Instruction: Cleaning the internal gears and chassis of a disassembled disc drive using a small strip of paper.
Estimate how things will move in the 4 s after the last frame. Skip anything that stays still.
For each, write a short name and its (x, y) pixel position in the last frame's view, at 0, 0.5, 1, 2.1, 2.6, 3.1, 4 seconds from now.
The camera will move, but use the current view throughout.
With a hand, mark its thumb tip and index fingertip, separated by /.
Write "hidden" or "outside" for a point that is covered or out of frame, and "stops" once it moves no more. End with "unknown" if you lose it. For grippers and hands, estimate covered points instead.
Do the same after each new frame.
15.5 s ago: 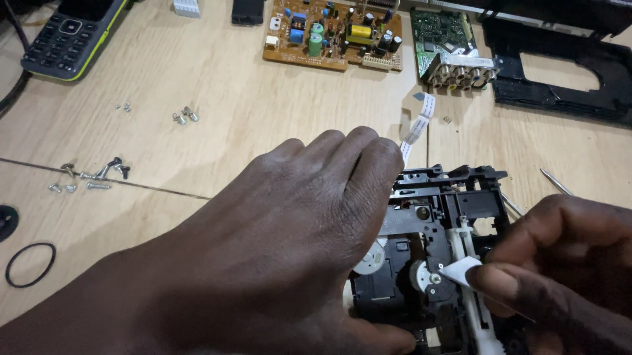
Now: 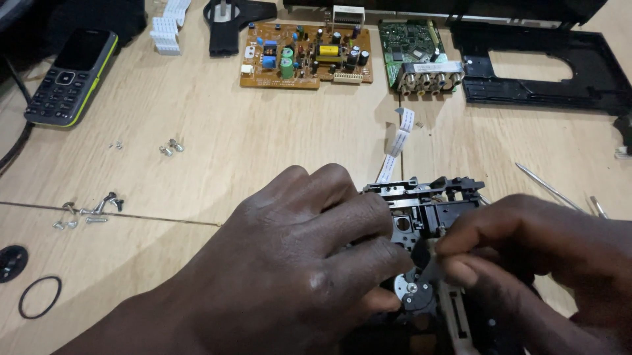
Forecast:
small paper strip: hidden hidden (429, 273) (431, 260) hidden hidden hidden
left hand: (414, 295)/(397, 254) (415, 303)/(407, 265) (408, 282)/(407, 289) (443, 286)/(427, 280) (382, 238)/(373, 253) (116, 112)/(100, 108) (101, 158)/(112, 138)

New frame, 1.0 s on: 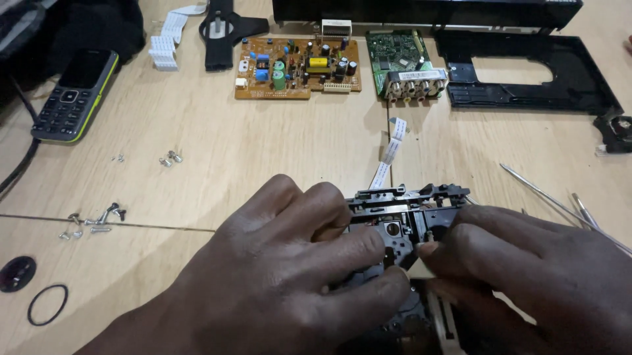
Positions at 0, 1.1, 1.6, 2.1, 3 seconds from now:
small paper strip: (419, 269) (420, 256) hidden hidden hidden
left hand: (392, 275)/(391, 281) (424, 277)/(410, 272) (360, 232)/(351, 245) (116, 125)/(101, 122) (102, 169)/(113, 150)
right hand: (441, 286)/(424, 258) (438, 277)/(451, 291) (444, 251)/(448, 269) (465, 209)/(456, 207) (460, 195)/(451, 193)

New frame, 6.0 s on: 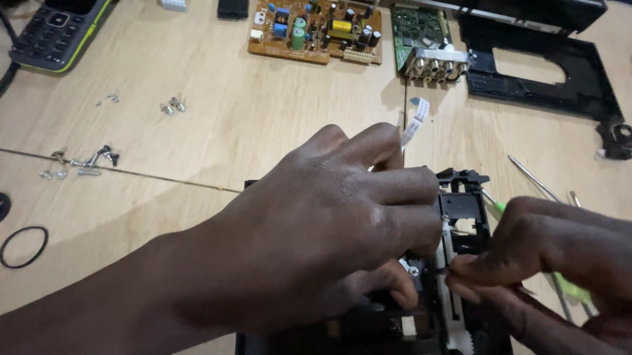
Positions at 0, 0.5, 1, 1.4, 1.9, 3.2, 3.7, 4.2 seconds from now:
small paper strip: hidden hidden (466, 280) (461, 289) (458, 291) hidden (497, 316) (464, 305)
left hand: (394, 277)/(412, 252) (384, 279)/(407, 254) (400, 281)/(416, 261) (405, 290)/(414, 267) (424, 296)/(423, 257) (438, 254)/(408, 258) (430, 300)/(441, 258) (428, 264)/(420, 257)

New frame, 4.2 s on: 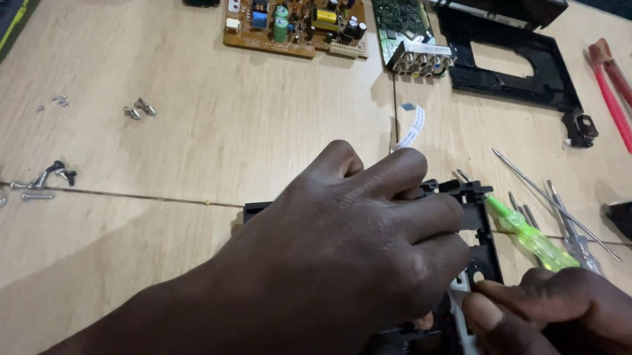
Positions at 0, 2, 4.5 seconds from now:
small paper strip: (459, 299) (501, 283) (490, 297)
left hand: (430, 268)/(423, 262) (428, 284)/(423, 280) (417, 296)/(440, 279)
right hand: (469, 300)/(500, 330) (539, 319)/(516, 308) (509, 302)/(529, 313)

